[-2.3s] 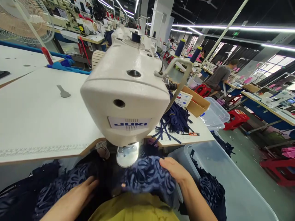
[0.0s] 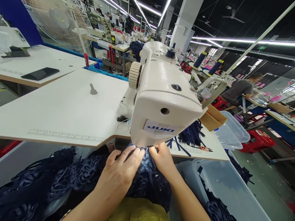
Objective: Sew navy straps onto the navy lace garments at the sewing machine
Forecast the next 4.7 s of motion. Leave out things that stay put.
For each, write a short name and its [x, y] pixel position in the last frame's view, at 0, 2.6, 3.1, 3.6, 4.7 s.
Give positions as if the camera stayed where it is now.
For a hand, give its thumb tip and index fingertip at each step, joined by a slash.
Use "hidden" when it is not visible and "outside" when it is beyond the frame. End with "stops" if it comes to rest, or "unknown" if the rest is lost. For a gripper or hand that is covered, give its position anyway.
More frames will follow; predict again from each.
left hand: [133, 162]/[145, 153] [101, 174]/[102, 165] [140, 169]/[145, 159] [136, 168]/[145, 155] [136, 168]/[142, 156]

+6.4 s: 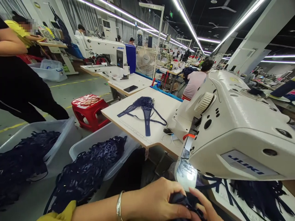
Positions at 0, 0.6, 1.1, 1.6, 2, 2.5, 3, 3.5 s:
navy patterned lace bra: [183, 204] [177, 204] [200, 209] [194, 206] [192, 204] [181, 193] [183, 198] hidden
navy strap with slider: hidden hidden [224, 175] [234, 179] outside [204, 173] [204, 174] [202, 174]
left hand: [190, 220]/[187, 207] [186, 185]/[192, 183] [188, 194]/[194, 183] [184, 189]/[191, 188] [185, 186]/[195, 180] [184, 183]/[188, 178] [182, 183]/[194, 181] unknown

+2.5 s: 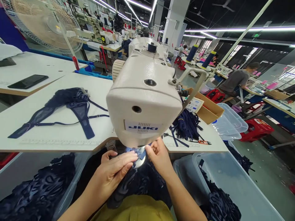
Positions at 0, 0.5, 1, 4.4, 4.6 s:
navy patterned lace bra: [135, 175] [136, 178] hidden [151, 183] [151, 183]
navy lace bra with straps: [69, 103] [69, 103] [69, 103] [63, 136] [66, 151]
navy strap with slider: [150, 145] [151, 145] [150, 146] hidden [176, 169]

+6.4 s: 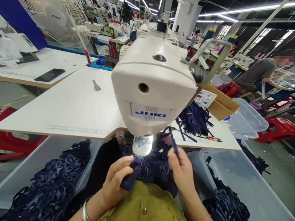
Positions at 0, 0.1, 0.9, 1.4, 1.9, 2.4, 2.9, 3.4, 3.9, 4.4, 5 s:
navy lace bra with straps: [131, 174] [133, 174] [134, 172] [137, 172] [139, 173] [143, 170] [145, 171] [143, 166] [141, 166] [145, 176] [147, 175]
navy strap with slider: [162, 148] [162, 148] [165, 149] [159, 151] [161, 152] [162, 150] [162, 150] [162, 147] [161, 147] [166, 148] [173, 154]
left hand: [131, 171]/[132, 171] [131, 172]/[133, 171] [132, 170]/[134, 172] [132, 173]/[135, 172] [132, 176]/[138, 175] [137, 178]/[142, 176] [137, 177]/[144, 175] [145, 161]/[142, 182] [147, 168]/[143, 180] [144, 172]/[151, 167] [138, 183]/[147, 178]

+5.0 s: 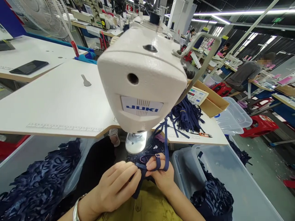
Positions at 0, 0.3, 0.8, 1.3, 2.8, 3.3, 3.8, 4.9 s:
navy patterned lace bra: [154, 149] [154, 149] [154, 149] [154, 149] [154, 149] [154, 149] [151, 162] [147, 160]
navy lace bra with straps: [140, 172] [140, 173] [136, 165] [135, 143] hidden hidden hidden hidden
navy strap with slider: [166, 150] [166, 150] [160, 143] [154, 134] [167, 125] [166, 125] [169, 123] [172, 131]
left hand: [131, 179]/[140, 175] [129, 181]/[141, 172] [143, 165]/[142, 167] [131, 160]/[143, 150] unknown
right hand: [146, 169]/[145, 171] [147, 168]/[146, 169] [148, 156]/[145, 161] [144, 139]/[145, 137] [167, 127]/[167, 125] [168, 127]/[168, 127] [172, 130]/[172, 127] [171, 131]/[173, 131]

